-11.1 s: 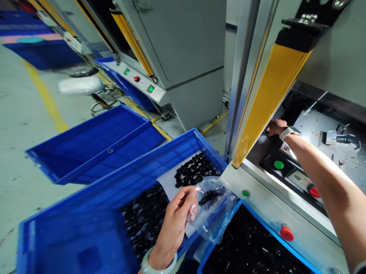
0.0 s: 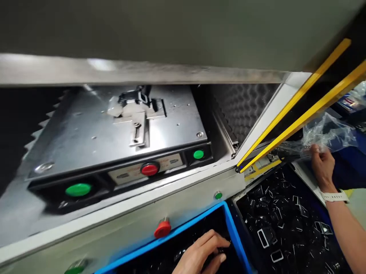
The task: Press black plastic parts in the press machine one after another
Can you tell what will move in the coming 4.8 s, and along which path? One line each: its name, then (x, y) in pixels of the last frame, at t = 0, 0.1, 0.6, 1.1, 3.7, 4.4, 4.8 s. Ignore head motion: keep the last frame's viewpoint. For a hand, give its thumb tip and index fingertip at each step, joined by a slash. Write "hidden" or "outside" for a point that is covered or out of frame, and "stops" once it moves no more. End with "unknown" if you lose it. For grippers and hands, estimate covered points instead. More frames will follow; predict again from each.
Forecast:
clear plastic bag: (323, 135) (313, 141) (332, 193) (291, 208) hidden hidden hidden
right hand: (313, 146)/(308, 150) (313, 148)/(311, 154) (322, 202)/(309, 184) outside/(315, 262) unknown

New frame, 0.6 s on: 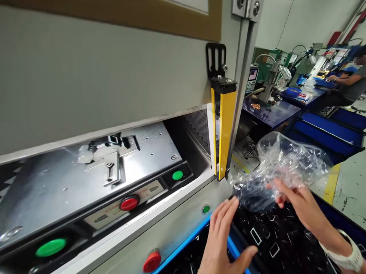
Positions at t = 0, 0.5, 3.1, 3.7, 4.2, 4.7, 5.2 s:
clear plastic bag: (283, 171) (260, 195) hidden hidden hidden hidden hidden
large black-rimmed blue crate of parts: (280, 240) (280, 240) hidden hidden (232, 272) stops
left hand: (251, 246)/(236, 204) (254, 237)/(258, 223) outside/(260, 256) outside/(233, 264) outside outside outside
right hand: (273, 181)/(272, 170) (270, 258)/(265, 227) unknown

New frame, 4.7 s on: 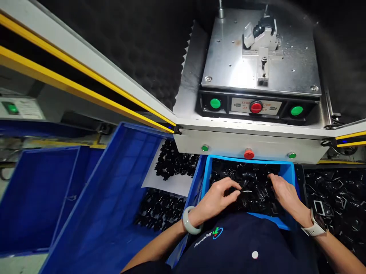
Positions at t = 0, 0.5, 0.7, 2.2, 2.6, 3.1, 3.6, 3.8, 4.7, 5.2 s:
black plastic part with silver rectangular rim: hidden (236, 161) (242, 158) (316, 120) (315, 153) (315, 164) (284, 172) (277, 173) (269, 172) (265, 171)
left hand: (240, 191)/(242, 191) (229, 158)/(229, 158) (235, 156)/(238, 155) (265, 30)/(257, 13) (225, 119)/(228, 118) (218, 145)/(220, 143) (285, 171)/(282, 165) (277, 167)/(273, 169) (266, 168)/(268, 167) (263, 165)/(265, 167)
right hand: (278, 184)/(270, 179) (273, 175)/(269, 172) (269, 174)/(262, 167) (324, 112)/(307, 116) (314, 155)/(305, 152) (316, 166)/(306, 161) (287, 167)/(278, 172) (283, 168)/(269, 174) (276, 173)/(266, 171) (272, 173)/(265, 170)

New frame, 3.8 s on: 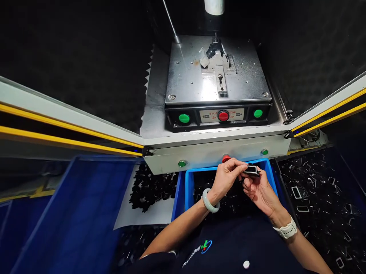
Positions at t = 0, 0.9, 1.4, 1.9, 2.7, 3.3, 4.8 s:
black plastic part with silver rectangular rim: (251, 170) (246, 171) (242, 172) (241, 171) (241, 170) (240, 170) (238, 179)
left hand: (249, 165)/(248, 168) (241, 168)/(245, 167) (238, 166)/(241, 168) (238, 167)/(241, 166) (238, 166)/(240, 164) (245, 178)/(241, 163) (242, 187)/(241, 171)
right hand: (255, 165)/(246, 173) (251, 171)/(244, 171) (247, 171)/(243, 170) (248, 170)/(244, 169) (248, 168)/(243, 167) (246, 172)/(241, 167) (247, 172)/(247, 177)

